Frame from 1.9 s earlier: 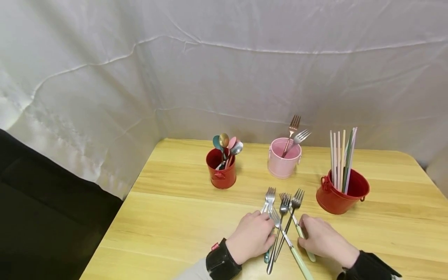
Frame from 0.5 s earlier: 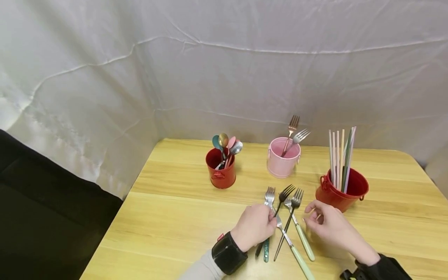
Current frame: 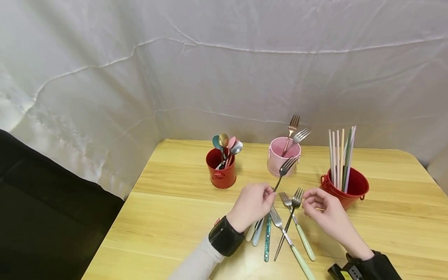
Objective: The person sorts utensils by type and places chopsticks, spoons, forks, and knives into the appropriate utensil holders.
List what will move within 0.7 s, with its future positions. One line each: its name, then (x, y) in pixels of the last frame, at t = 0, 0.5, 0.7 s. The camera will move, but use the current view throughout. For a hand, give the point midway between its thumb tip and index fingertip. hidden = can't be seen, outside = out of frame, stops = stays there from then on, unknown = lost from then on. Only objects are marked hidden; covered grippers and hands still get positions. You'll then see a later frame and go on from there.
black metal fork: (273, 192) (280, 152) (281, 135)
left hand: (276, 196) (281, 158) (284, 142)
right hand: (304, 200) (307, 187) (307, 185)

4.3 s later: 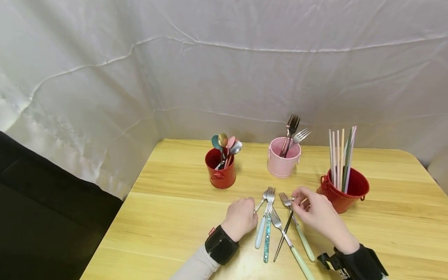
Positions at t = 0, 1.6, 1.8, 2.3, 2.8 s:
small cream-handled fork: (255, 211) (251, 185) (254, 183) (264, 169) hidden
left hand: (255, 213) (253, 190) (256, 187) (266, 171) unknown
right hand: (294, 202) (295, 194) (297, 191) (301, 182) unknown

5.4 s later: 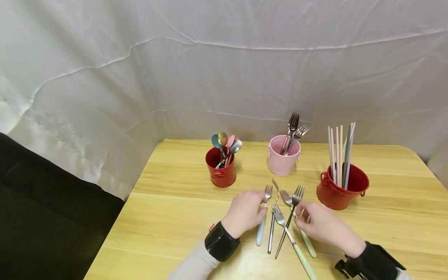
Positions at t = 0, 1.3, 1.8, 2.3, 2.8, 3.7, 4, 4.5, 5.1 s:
large green-handled fork: (293, 242) (296, 244) (296, 241) (297, 241) (299, 233) (299, 189) (299, 169) (301, 140) (298, 133)
left hand: (268, 206) (262, 222) (260, 220) (261, 221) (263, 219) (268, 196) (268, 188) (274, 178) (276, 183)
right hand: (297, 218) (294, 240) (294, 240) (296, 241) (296, 232) (297, 187) (299, 165) (302, 137) (299, 131)

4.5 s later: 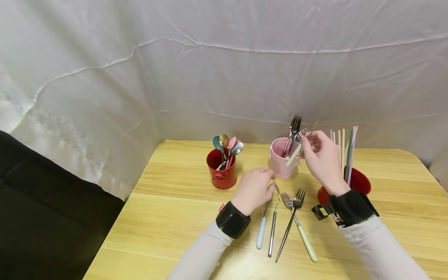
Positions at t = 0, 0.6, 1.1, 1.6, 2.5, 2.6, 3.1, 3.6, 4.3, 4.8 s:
large green-handled fork: (303, 143) (300, 136) (292, 143) stops
small light-blue-handled fork: (265, 218) (265, 218) (265, 218) (265, 218) (264, 217) (264, 217) (263, 218) (260, 216) (259, 211) (260, 203)
left hand: (275, 181) (277, 186) (274, 189) (263, 190) (266, 209) (266, 209) (266, 211) (263, 213) (262, 206) (264, 199)
right hand: (304, 139) (301, 133) (298, 142) (303, 159) (296, 188) (295, 190) (293, 191) (293, 192) (294, 191) (297, 192)

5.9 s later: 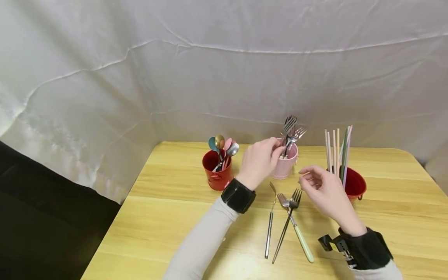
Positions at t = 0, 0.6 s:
left hand: (283, 147) (286, 133)

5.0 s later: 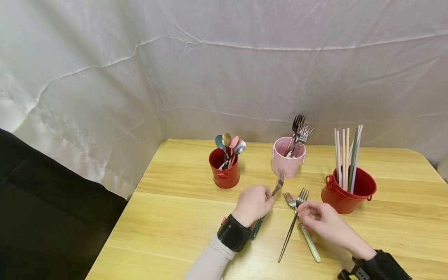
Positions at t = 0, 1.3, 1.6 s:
teal patterned-handle fork: (267, 205) (272, 165) (277, 147)
left hand: (272, 200) (274, 164) (279, 148)
right hand: (300, 214) (302, 194) (305, 182)

